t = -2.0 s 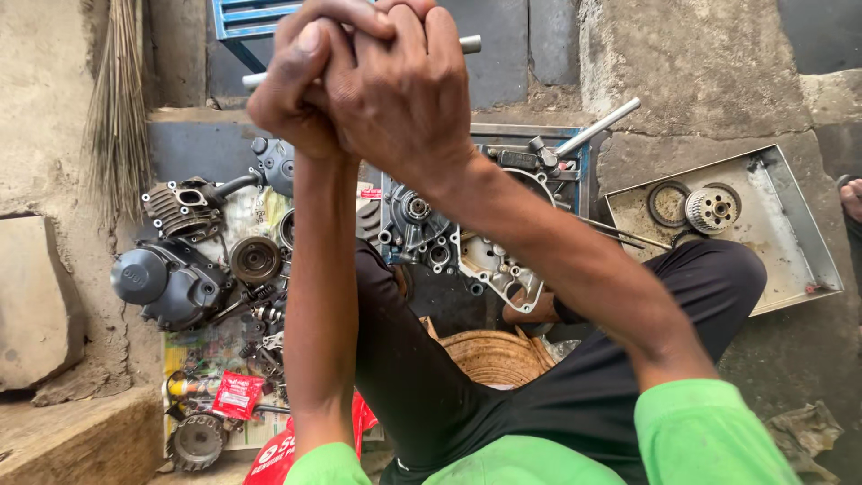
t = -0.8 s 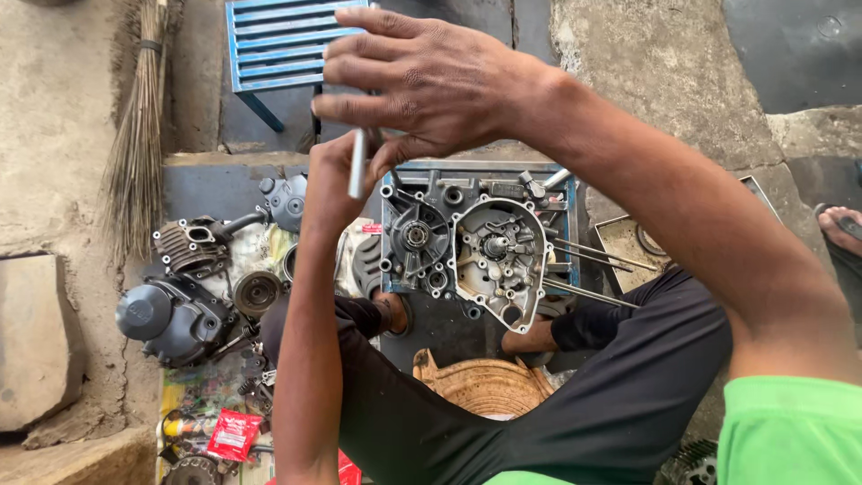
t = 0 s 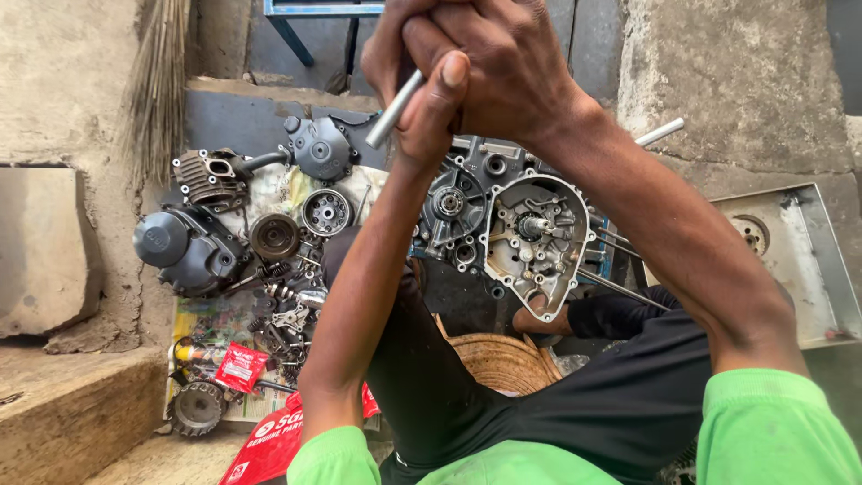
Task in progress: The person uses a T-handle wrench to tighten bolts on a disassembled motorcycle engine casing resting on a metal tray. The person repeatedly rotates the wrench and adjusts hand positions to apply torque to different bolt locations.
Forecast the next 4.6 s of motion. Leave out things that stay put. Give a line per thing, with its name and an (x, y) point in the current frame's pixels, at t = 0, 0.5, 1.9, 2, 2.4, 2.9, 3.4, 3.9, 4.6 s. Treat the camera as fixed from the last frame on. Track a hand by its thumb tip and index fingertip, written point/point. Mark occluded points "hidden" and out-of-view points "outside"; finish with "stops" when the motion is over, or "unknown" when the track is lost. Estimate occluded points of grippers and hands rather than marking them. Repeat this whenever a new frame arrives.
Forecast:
metal T-handle wrench: (411, 92) (423, 72) (490, 85) (493, 103) (508, 103) (504, 101) (530, 106) (565, 101) (550, 122)
left hand: (460, 65)/outside (480, 59)/(474, 24) (536, 135)/(487, 8) (537, 155)/outside (579, 96)/(537, 5) (575, 83)/(548, 19) (553, 103)/(554, 91) (590, 119)/(588, 111) (567, 142)/(563, 138)
right hand: (407, 65)/(425, 49) (400, 65)/(423, 27) (484, 134)/(490, 58) (497, 145)/(493, 67) (476, 92)/(509, 70) (471, 67)/(509, 69) (529, 60)/(574, 50) (587, 59)/(622, 65) (559, 145)/(560, 96)

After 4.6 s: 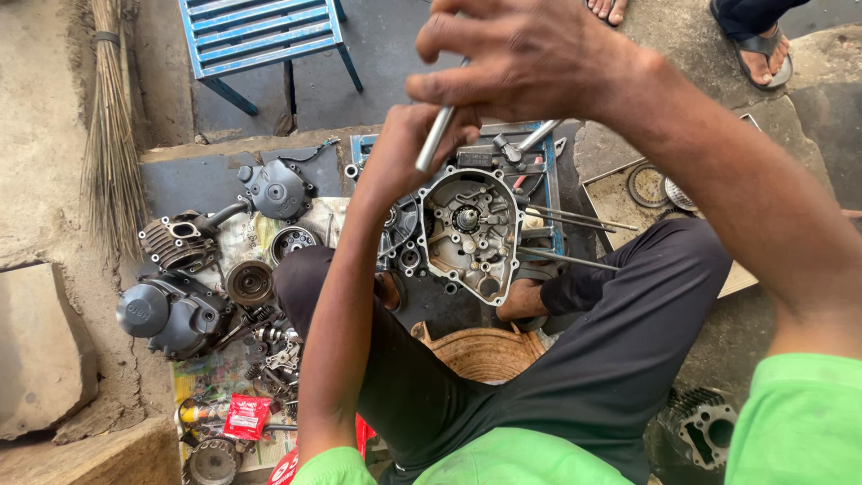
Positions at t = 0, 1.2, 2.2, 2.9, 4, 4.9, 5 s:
metal T-handle wrench: (446, 115) (453, 75) (477, 102) (509, 119) (520, 130) (482, 127) (486, 128)
left hand: (475, 129)/(474, 125) (483, 88)/(480, 22) (502, 126)/(508, 114) (516, 152)/(522, 148) (516, 124)/(519, 83) (493, 102)/(493, 84) (496, 89)/(500, 96)
right hand: (445, 134)/(433, 90) (413, 95)/(440, 80) (519, 64)/(532, 62) (555, 110)/(555, 94) (486, 109)/(503, 105) (497, 106)/(511, 102) (503, 105)/(513, 100)

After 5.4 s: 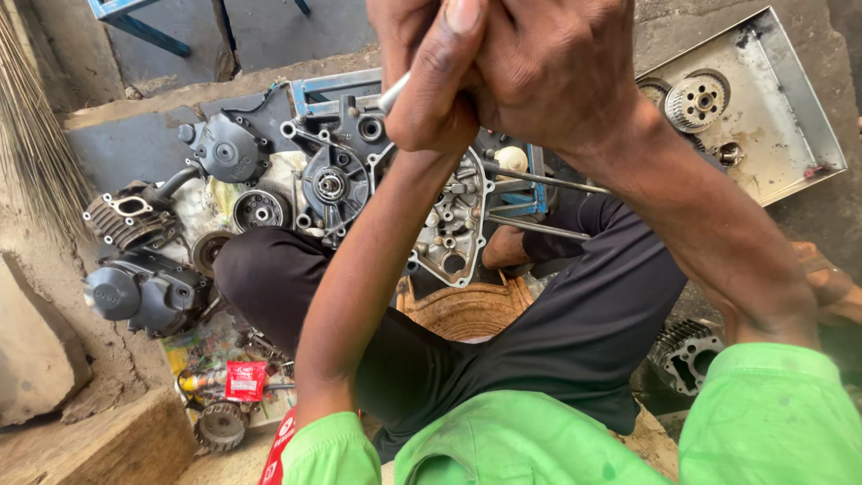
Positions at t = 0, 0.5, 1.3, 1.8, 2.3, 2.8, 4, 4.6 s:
metal T-handle wrench: (431, 67) (514, 37) (556, 90) (548, 102) (527, 99) (543, 104) (392, 92) (332, 138)
left hand: (454, 16)/outside (508, 92)/(519, 70) (528, 126)/(543, 108) (514, 125)/(536, 112) (519, 142)/(518, 122) (424, 55)/(437, 38) (399, 129)/(405, 114) (335, 217)/(335, 57)
right hand: (472, 26)/(480, 20) outside (653, 49)/(632, 50) (632, 54)/(615, 55) (550, 86)/(573, 88) (535, 103)/(555, 46) unknown

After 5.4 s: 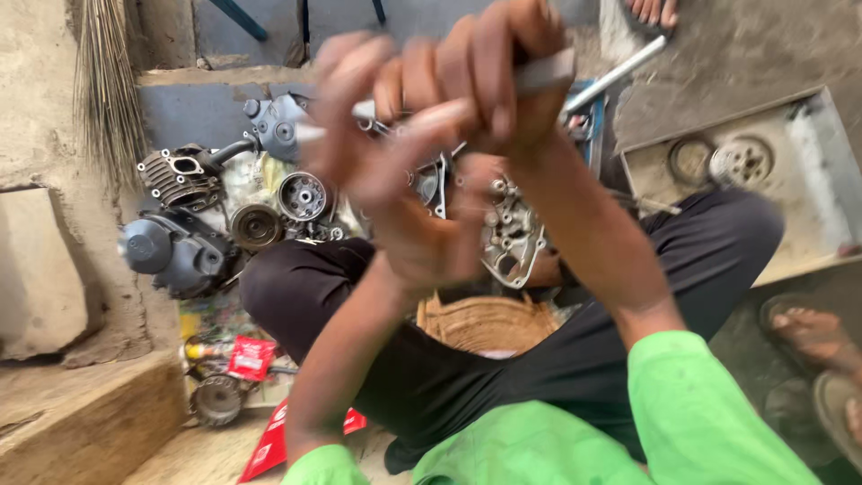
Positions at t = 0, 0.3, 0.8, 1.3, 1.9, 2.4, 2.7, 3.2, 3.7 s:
metal T-handle wrench: (444, 102) (465, 81) (447, 97) (436, 13) (429, 57) (430, 51) (433, 34) (394, 32) (415, 41)
left hand: (491, 159)/(460, 116) (448, 125)/(410, 70) (445, 109)/(458, 102) (441, 53)/(448, 47) (438, 66)/(445, 43) (440, 64)/(438, 50) (445, 50)/(442, 43) outside (441, 112)/(465, 110)
right hand: (424, 71)/(399, 64) (504, 125)/(468, 136) outside/(435, 61) (483, 110)/(536, 97) (401, 6)/outside (406, 5)/outside (448, 3)/outside unknown

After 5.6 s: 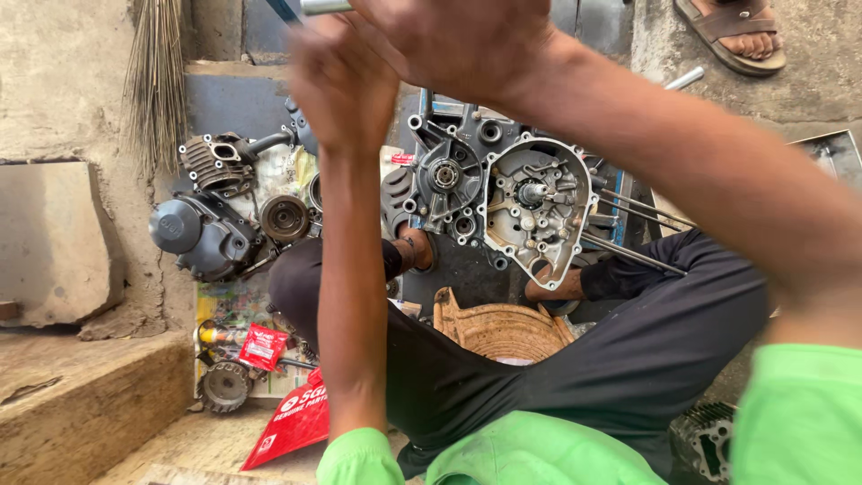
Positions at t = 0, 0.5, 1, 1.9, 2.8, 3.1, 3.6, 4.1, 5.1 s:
metal T-handle wrench: (364, 13) (389, 86) (381, 78) (368, 65) (367, 85) (375, 97) (377, 102) (384, 99) (386, 177)
left hand: (384, 37)/(389, 50) outside (468, 169)/(470, 172) (418, 123)/(412, 114) (302, 82)/(349, 75) (271, 123)/(345, 100) (272, 173)/(320, 183) (421, 132)/(413, 131) (321, 189)/(396, 115)

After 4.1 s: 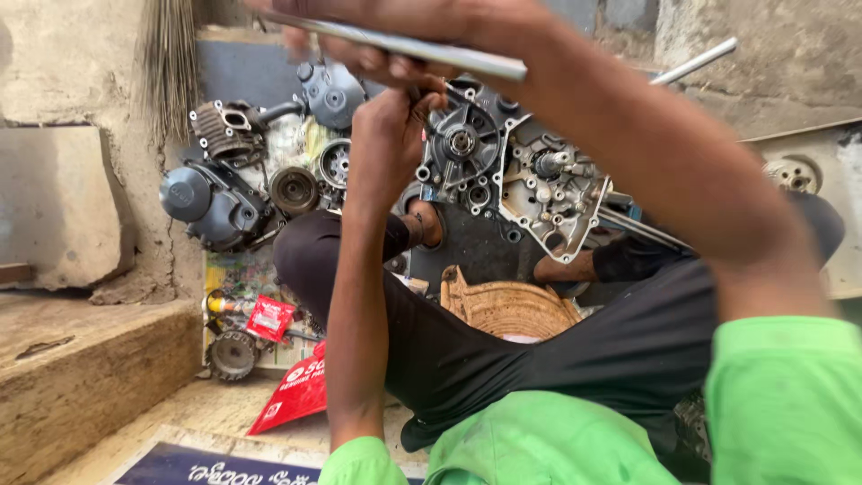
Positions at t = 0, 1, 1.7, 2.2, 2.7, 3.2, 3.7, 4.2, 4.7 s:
metal T-handle wrench: (401, 54) (402, 124) (430, 132) (421, 101) (450, 104) (421, 108) (425, 108) (444, 112) (483, 105)
left hand: (437, 93)/(429, 93) (334, 134)/(416, 55) (445, 157)/(375, 59) (422, 129)/(375, 145) (437, 145)/(413, 116) (402, 162)/(413, 96) (399, 160)/(435, 114) (456, 153)/(449, 124) (491, 141)/(490, 132)
right hand: (275, 20)/(311, 68) (340, 227)/(354, 151) (402, 37)/(412, 45) (536, 169)/(550, 159) (545, 167)/(550, 156) (655, 136)/(635, 141) (602, 203)/(588, 177) (582, 224)/(590, 202) (595, 229)/(589, 195)

